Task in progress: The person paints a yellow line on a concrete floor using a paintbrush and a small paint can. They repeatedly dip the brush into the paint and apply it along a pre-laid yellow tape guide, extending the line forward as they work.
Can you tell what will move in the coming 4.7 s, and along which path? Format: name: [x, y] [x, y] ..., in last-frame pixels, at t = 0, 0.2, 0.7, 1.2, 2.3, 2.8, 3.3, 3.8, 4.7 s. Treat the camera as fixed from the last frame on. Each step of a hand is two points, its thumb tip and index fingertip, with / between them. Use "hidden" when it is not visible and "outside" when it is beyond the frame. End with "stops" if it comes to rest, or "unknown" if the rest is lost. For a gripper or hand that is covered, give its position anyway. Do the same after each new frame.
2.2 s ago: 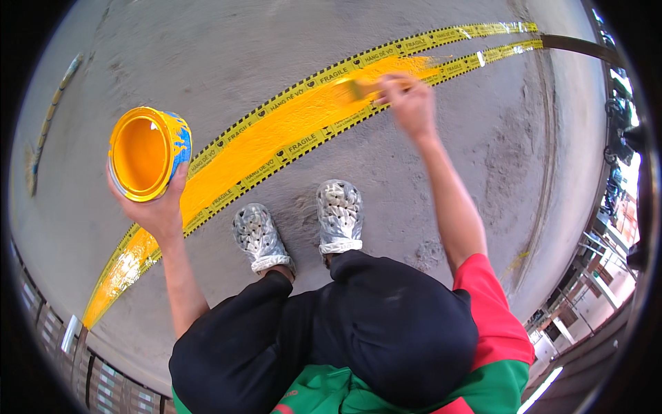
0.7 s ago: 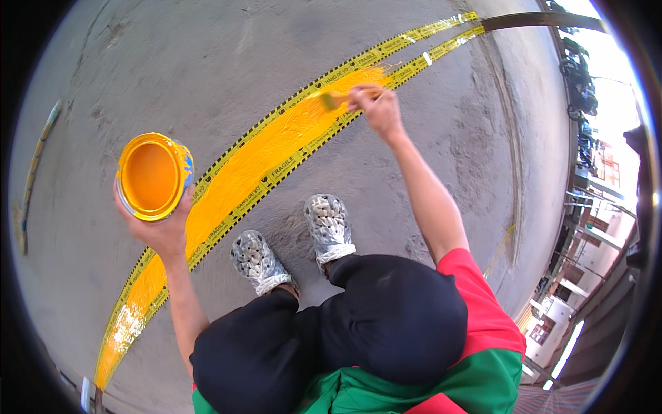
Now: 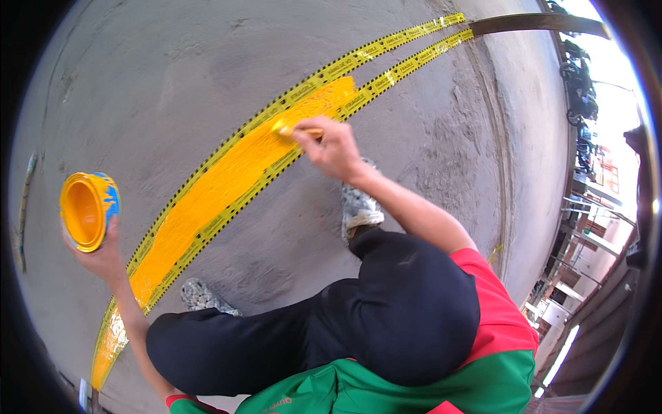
small can of yellow paint: [88, 211] [63, 204] [173, 101] [250, 90] [254, 97] [246, 106] [318, 95] [310, 92] [288, 111]
paintbrush with orange handle: [294, 131] [331, 103] [333, 106] [322, 114] [386, 75] [356, 90] [375, 79] [404, 74] [393, 70]
left hand: [105, 215]/[65, 214] [81, 206]/[46, 210] [202, 126]/[131, 91] [284, 114]/[212, 75] [293, 121]/[215, 85] [288, 130]/[207, 91] [330, 126]/[295, 66] [320, 118]/[291, 66] [313, 137]/[262, 90]
right hand: [304, 130]/[303, 124] [335, 97]/[332, 96] [345, 95]/[341, 92] [338, 109]/[333, 104] [375, 86]/[374, 82] [353, 91]/[351, 93] [395, 76]/[387, 73] [429, 64]/[420, 66] [397, 69]/[396, 66]

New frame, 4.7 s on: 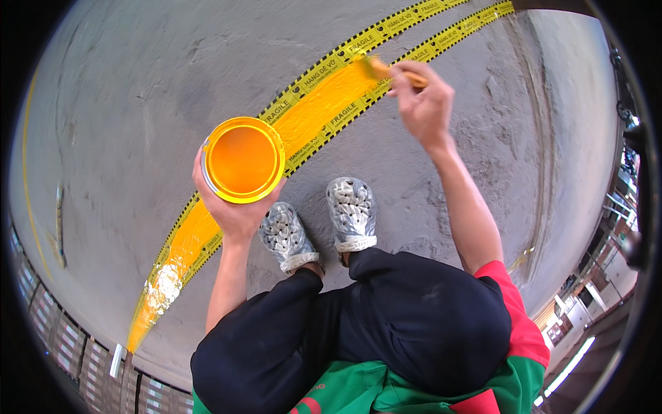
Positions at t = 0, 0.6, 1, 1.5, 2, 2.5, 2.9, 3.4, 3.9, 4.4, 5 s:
small can of yellow paint: [243, 159] [240, 163] [239, 162] [243, 162] [242, 161] [241, 163] [240, 163] [239, 163] [201, 155] [178, 128] [171, 48]
paintbrush with orange handle: [389, 71] [415, 53] [414, 55] [410, 61] [396, 63] [415, 55] [419, 53] [409, 58] [277, 153] [474, 34] [474, 24]
left hand: [279, 179]/[208, 148] [274, 182]/[204, 151] [274, 181]/[204, 150] [278, 183]/[206, 148] [278, 182]/[207, 149] [277, 183]/[207, 150] [275, 183]/[204, 152] [275, 183]/[202, 151] [240, 167]/[166, 151] [222, 136]/[142, 130] [210, 66]/[125, 43]
right hand: [394, 70]/[394, 65] [426, 43]/[424, 43] [411, 54]/[411, 52] [404, 64]/[404, 58] [390, 68]/[389, 61] [413, 53]/[415, 51] [427, 49]/[425, 48] [424, 50]/[421, 50] [284, 174]/[285, 169] [480, 28]/[478, 28] [469, 23]/[468, 20]

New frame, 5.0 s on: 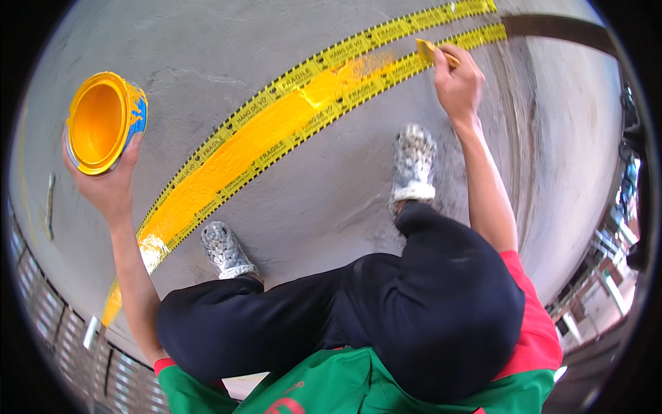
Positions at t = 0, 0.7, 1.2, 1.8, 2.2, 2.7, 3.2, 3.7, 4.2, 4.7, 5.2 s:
small can of yellow paint: [106, 122] [214, 71] [241, 74] [228, 88] [259, 91] [338, 94] [296, 97] [256, 98] [255, 91] [253, 97] [261, 92]
paintbrush with orange handle: [435, 53] [440, 37] [430, 50] [396, 61] [357, 69] [383, 71] [394, 58] [338, 92] [386, 65] [473, 34] [475, 30]
left hand: [135, 132]/[75, 122] [256, 95]/[161, 65] [287, 92]/[194, 68] [276, 102]/[183, 86] [304, 108]/[219, 83] [353, 122]/[304, 68] [317, 117]/[264, 80] [304, 113]/[211, 94] [301, 107]/[210, 89] [292, 111]/[209, 92] [301, 108]/[218, 83]
right hand: [429, 51]/[430, 47] [434, 44]/[433, 37] [421, 51]/[421, 48] [392, 61]/[391, 56] [369, 63]/[365, 55] [396, 65]/[393, 62] [411, 48]/[407, 45] [344, 90]/[343, 81] [387, 68]/[384, 63] [469, 32]/[469, 31] [474, 28]/[476, 25]

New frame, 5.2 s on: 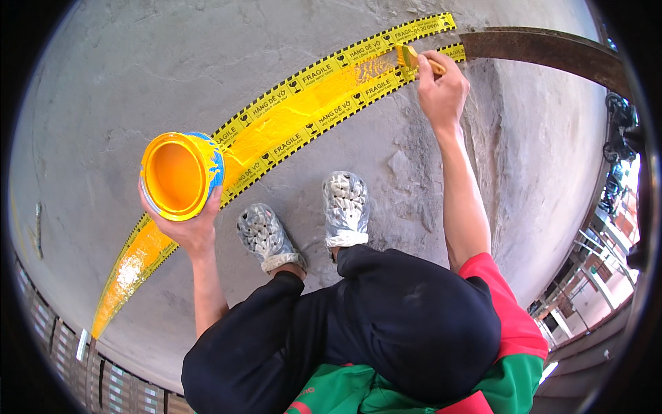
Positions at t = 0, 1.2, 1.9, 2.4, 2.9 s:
small can of yellow paint: [180, 175] [179, 178] [202, 168] [291, 128] [297, 105]
paintbrush with orange handle: [419, 60] [388, 78] [417, 65] [328, 134] [417, 77]
left hand: [217, 184]/[145, 172] [218, 188]/[143, 177] [244, 184]/[165, 160] [302, 157]/[256, 97] [307, 135]/[272, 75]
right hand: [416, 58]/[420, 54] [385, 79]/[388, 73] [423, 63]/[423, 58] [341, 141]/[339, 125] [441, 73]/[435, 71]

